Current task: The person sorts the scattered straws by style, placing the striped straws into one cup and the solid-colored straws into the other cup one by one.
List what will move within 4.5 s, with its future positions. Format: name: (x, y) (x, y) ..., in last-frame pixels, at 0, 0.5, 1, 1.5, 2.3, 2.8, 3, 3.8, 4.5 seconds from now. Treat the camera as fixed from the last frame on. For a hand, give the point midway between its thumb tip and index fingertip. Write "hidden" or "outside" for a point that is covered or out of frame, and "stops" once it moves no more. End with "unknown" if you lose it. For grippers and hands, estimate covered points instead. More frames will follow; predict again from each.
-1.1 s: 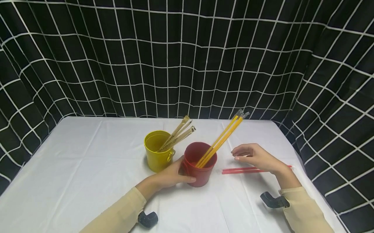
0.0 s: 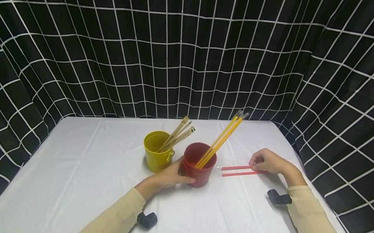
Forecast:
red wrapped straw: (253, 167) (252, 152) (253, 144) (256, 134) (259, 133) (262, 131) (257, 131) (228, 144) (225, 147)
right hand: (253, 163) (252, 151) (253, 145) (254, 137) (257, 131) (261, 128) (256, 129) (228, 145) (226, 148)

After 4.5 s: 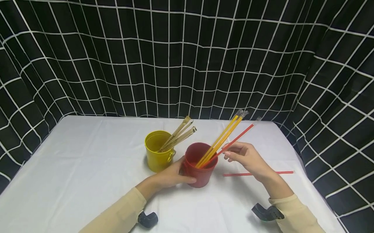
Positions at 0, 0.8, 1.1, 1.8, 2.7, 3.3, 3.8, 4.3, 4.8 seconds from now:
red wrapped straw: (258, 173) (258, 173) (258, 173) (254, 174) (249, 166) (255, 168) (252, 166) (255, 153) (269, 138)
right hand: (228, 149) (249, 158) (251, 165) (249, 170) (246, 162) (252, 164) (250, 160) (253, 150) (266, 134)

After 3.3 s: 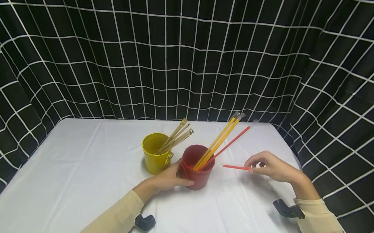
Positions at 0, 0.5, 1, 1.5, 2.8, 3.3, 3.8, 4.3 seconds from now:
red wrapped straw: (251, 169) (248, 167) (250, 154) (263, 139) (228, 141) (220, 146) stops
right hand: (250, 165) (247, 161) (250, 151) (262, 135) (232, 135) (222, 143) (219, 149) (220, 151)

